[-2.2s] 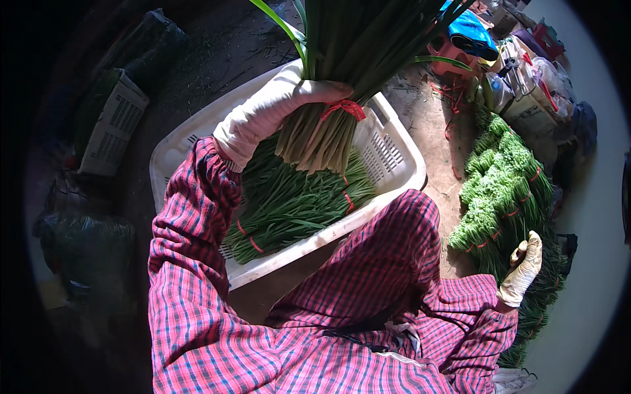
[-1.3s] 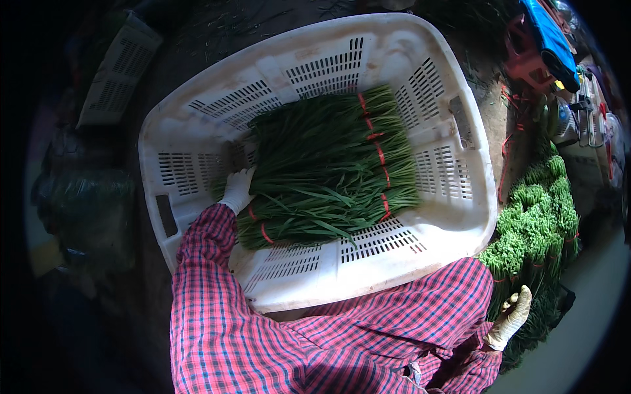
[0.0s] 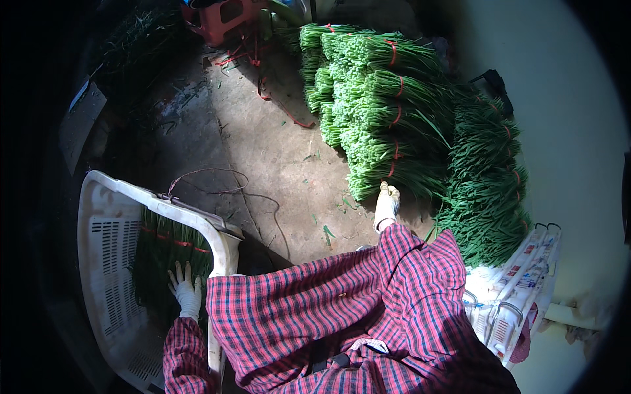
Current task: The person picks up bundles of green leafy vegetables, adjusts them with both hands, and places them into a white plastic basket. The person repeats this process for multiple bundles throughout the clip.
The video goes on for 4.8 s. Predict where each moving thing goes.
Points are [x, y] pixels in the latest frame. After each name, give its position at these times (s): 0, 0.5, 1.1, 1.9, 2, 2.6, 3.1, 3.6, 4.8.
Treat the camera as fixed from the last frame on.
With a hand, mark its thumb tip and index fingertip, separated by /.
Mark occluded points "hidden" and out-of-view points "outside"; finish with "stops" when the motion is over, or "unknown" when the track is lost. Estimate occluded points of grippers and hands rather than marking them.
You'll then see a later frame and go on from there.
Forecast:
bundle of green chives tied with red string: [409, 91] [407, 93] [416, 112] [346, 223] [363, 231] [372, 227] [365, 234] stops
left hand: [198, 280]/[187, 263] [191, 282]/[183, 270] [146, 317]/[134, 303] [349, 293]/[350, 263] [363, 293]/[358, 264] [361, 297]/[341, 248] [346, 279]/[344, 261] [355, 280]/[350, 262] [340, 271]/[342, 253]
right hand: [383, 182]/[388, 184] [393, 102]/[391, 72] [409, 109]/[400, 86] [410, 278]/[423, 241] [393, 275]/[387, 243] [385, 244]/[398, 228] [391, 248]/[399, 230] [408, 240]/[418, 217] [422, 247]/[417, 230]

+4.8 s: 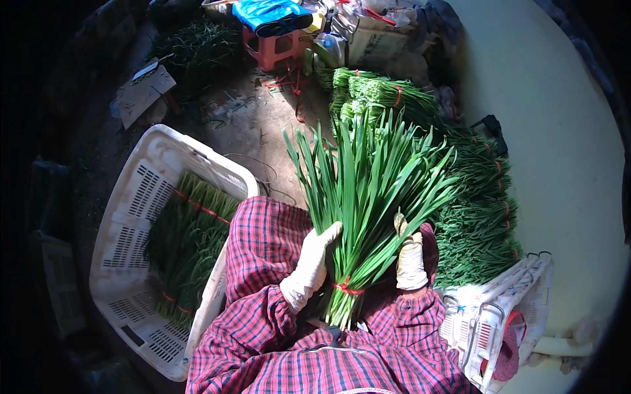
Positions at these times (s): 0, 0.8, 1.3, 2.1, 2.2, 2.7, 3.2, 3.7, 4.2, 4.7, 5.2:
left hand: [337, 226]/[340, 219] [342, 224]/[355, 222] [346, 231]/[346, 223] [347, 234]/[350, 229] [352, 238]/[353, 226] [348, 234]/[354, 232] [356, 234]/[359, 230] [347, 230]/[351, 229] [355, 236]/[354, 228] stops
right hand: [402, 223]/[400, 214] [411, 238]/[386, 223] [384, 234]/[382, 224] [396, 241]/[397, 227] [386, 240]/[396, 218] [386, 228]/[436, 203] [387, 163]/[391, 155] [441, 200]/[445, 188] [369, 191]/[374, 187] [356, 200]/[356, 190] [344, 204]/[346, 193]

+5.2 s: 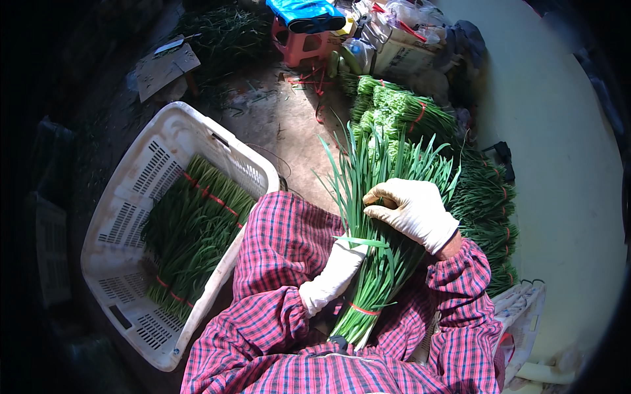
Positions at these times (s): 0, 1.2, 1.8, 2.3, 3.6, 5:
right hand: [371, 211]/[373, 201] [388, 180]/[387, 173] [399, 188]/[397, 182] [387, 209]/[385, 202] [431, 197]/[433, 191] [440, 223]/[459, 205]

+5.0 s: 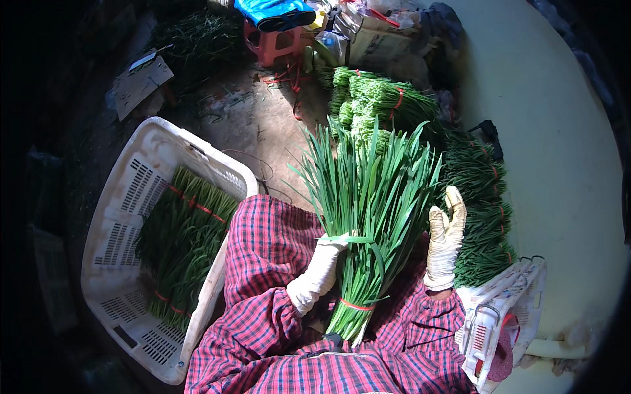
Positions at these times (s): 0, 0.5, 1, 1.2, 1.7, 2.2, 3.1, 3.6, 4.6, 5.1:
bundle of green chives tied with red string: [373, 230] [372, 229] [375, 229] [377, 232] [372, 229] [368, 229] [379, 196] [108, 193] [176, 253] [170, 251]
left hand: [350, 237]/[356, 233] [345, 235]/[349, 229] [358, 237]/[361, 231] [359, 239]/[362, 239] [352, 235]/[359, 237] [350, 233]/[353, 229] [367, 277]/[372, 236] [109, 221]/[103, 198] [170, 273]/[161, 263] [162, 273]/[150, 261]
right hand: [425, 210]/[444, 189] [395, 235]/[407, 217] [395, 235]/[407, 215] [400, 239]/[408, 222] [429, 240]/[452, 222] [415, 255]/[428, 232] [397, 240]/[384, 224] [311, 206]/[305, 186] [322, 196]/[320, 200] [334, 205]/[330, 208]

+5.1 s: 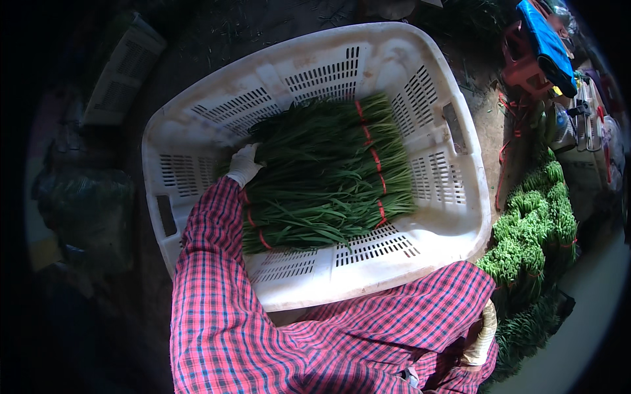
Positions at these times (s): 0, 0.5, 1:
bundle of green chives tied with red string: [291, 153] [272, 97] [429, 361]
left hand: [263, 164]/[259, 142] [230, 135]/[223, 101] [390, 381]/[407, 347]
right hand: [494, 303]/[483, 291] [486, 307]/[479, 295] [499, 353]/[500, 336]

